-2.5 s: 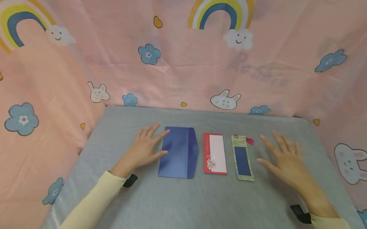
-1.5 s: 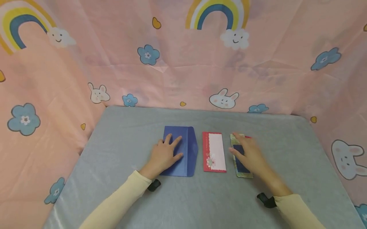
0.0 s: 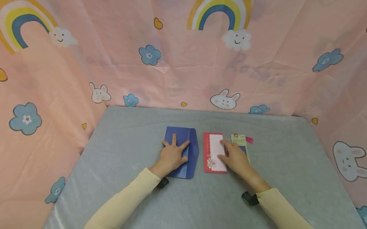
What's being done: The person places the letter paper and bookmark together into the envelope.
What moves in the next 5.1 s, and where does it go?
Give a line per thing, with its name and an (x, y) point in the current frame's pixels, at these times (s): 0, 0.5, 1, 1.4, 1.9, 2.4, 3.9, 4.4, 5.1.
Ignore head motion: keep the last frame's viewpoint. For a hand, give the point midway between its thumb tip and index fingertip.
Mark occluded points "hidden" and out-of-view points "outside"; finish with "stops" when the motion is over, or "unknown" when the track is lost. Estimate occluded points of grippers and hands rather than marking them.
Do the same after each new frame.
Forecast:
right hand: (224, 149) (224, 148) (212, 146) (199, 148) (194, 147) (194, 148) (204, 143) (218, 143) (226, 146)

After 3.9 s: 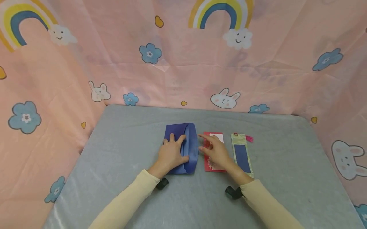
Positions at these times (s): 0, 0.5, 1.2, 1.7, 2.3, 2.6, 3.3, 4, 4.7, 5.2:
red and white letter paper: (214, 152) (214, 152) (214, 152) (214, 152) (215, 152) (215, 152) (215, 151) (214, 149) (212, 146) (202, 147)
right hand: (204, 142) (219, 142) (226, 145) (225, 146) (223, 147) (223, 147) (224, 146) (223, 144) (222, 139) (213, 140)

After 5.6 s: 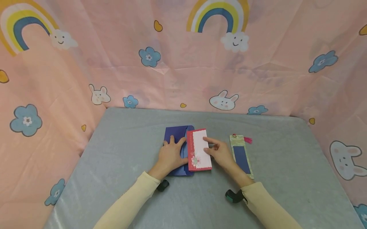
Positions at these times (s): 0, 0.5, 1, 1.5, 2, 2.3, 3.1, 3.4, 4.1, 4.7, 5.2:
red and white letter paper: (199, 149) (198, 149) (194, 148) (191, 148) (190, 149) (189, 148) (189, 148) (188, 148) (187, 147) stops
right hand: (209, 143) (207, 143) (203, 142) (201, 142) (198, 143) (197, 142) (196, 141) (195, 141) (194, 139) stops

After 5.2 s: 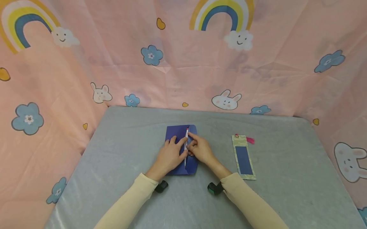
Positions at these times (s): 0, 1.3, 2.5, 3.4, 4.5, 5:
right hand: (194, 139) (193, 139) (198, 139) (218, 137) (244, 144) (246, 147)

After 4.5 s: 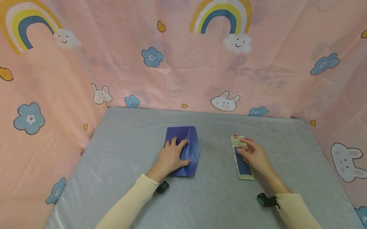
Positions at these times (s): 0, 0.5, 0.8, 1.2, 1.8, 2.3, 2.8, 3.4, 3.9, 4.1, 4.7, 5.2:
green and blue bookmark: (243, 157) (243, 157) (243, 157) (243, 158) (242, 157) (243, 157) (242, 155) (235, 154) (226, 155) (222, 156) (209, 160) (204, 159)
right hand: (243, 145) (245, 148) (245, 149) (245, 149) (246, 148) (247, 147) (248, 145) (241, 145) (232, 145) (227, 145) (215, 149) (209, 147)

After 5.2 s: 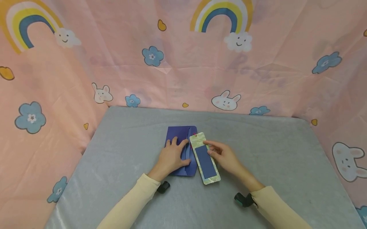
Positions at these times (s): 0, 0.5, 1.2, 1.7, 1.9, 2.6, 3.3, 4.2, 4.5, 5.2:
green and blue bookmark: (205, 158) (202, 153) (199, 149) (196, 148) (194, 148) (191, 148) (189, 148) stops
right hand: (210, 146) (208, 142) (205, 139) (202, 138) (200, 138) (197, 138) (196, 139) (196, 139) (195, 139) (193, 140)

